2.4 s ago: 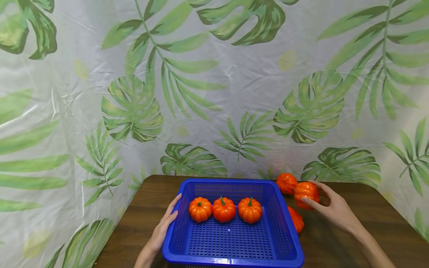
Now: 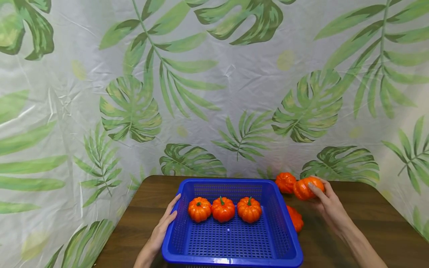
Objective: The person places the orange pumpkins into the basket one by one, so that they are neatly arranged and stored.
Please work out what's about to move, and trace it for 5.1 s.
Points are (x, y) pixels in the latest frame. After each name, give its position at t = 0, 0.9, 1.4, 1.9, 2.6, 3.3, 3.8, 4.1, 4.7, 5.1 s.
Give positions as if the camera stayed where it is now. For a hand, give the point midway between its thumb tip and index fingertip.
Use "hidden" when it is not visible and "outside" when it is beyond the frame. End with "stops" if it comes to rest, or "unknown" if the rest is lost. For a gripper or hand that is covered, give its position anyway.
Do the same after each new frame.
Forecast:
orange pumpkin: (309, 188) (300, 196) (293, 192) (277, 194) (251, 192) (223, 195) (207, 200) (201, 212) (199, 234) (199, 238)
right hand: (312, 181) (300, 190) (296, 187) (282, 190) (256, 186) (228, 190) (211, 194) (205, 205) (202, 225) (202, 229)

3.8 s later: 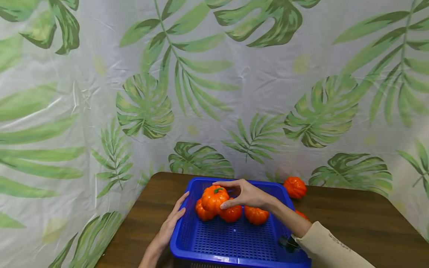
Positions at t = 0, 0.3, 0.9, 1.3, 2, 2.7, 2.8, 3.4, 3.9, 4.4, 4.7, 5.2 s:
orange pumpkin: (215, 199) (209, 211) (205, 232) (206, 236) stops
right hand: (220, 194) (214, 204) (209, 224) (209, 227) (210, 227) (243, 204) (255, 201) (293, 186) (303, 182) (300, 181) (297, 182) (299, 186)

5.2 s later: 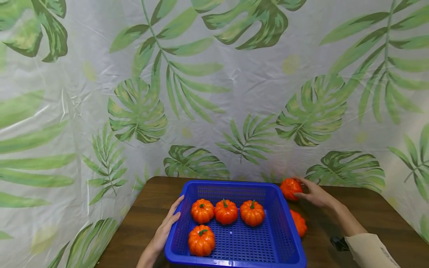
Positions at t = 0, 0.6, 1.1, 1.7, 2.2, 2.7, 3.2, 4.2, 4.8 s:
orange pumpkin: (292, 189) (300, 199) (307, 206) (304, 205) (306, 206) (309, 209) (306, 210) (310, 213) (310, 214)
right hand: (293, 185) (302, 193) (304, 201) (304, 199) (307, 201) (307, 202) (305, 203) (308, 208) (311, 208)

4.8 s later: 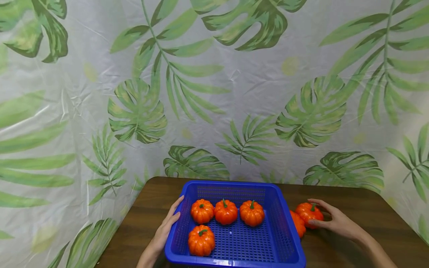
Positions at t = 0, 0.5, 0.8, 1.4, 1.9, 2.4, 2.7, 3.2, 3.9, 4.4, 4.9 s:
orange pumpkin: (309, 214) (309, 215) (308, 214) (307, 199) (294, 194) (271, 202) (259, 212) (242, 227) (235, 242) stops
right hand: (310, 208) (313, 207) (308, 206) (309, 194) (297, 189) (273, 197) (259, 206) (242, 221) (234, 237) stops

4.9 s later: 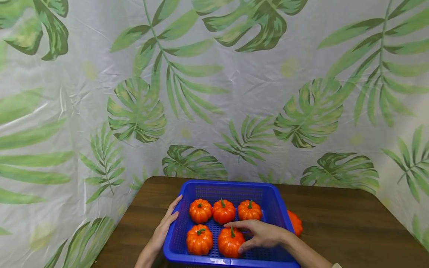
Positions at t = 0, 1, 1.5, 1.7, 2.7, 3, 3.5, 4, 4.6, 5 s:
orange pumpkin: (294, 223) (294, 223) (294, 223) (294, 223) (294, 223) (293, 222) (299, 223) (304, 223) (304, 228) (305, 228)
right hand: (234, 236) (233, 232) (264, 195) (288, 197) (297, 220) (295, 220) (304, 220) (312, 219) (308, 224) (309, 225)

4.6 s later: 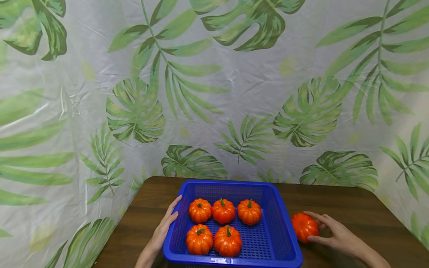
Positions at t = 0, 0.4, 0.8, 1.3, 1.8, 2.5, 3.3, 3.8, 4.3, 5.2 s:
orange pumpkin: (304, 227) (305, 227) (306, 227) (305, 226) (313, 228) (309, 228) (310, 229) (312, 233) (313, 233) (306, 208)
right hand: (307, 222) (309, 223) (311, 224) (309, 223) (313, 223) (309, 223) (310, 224) (312, 227) (315, 225) (308, 202)

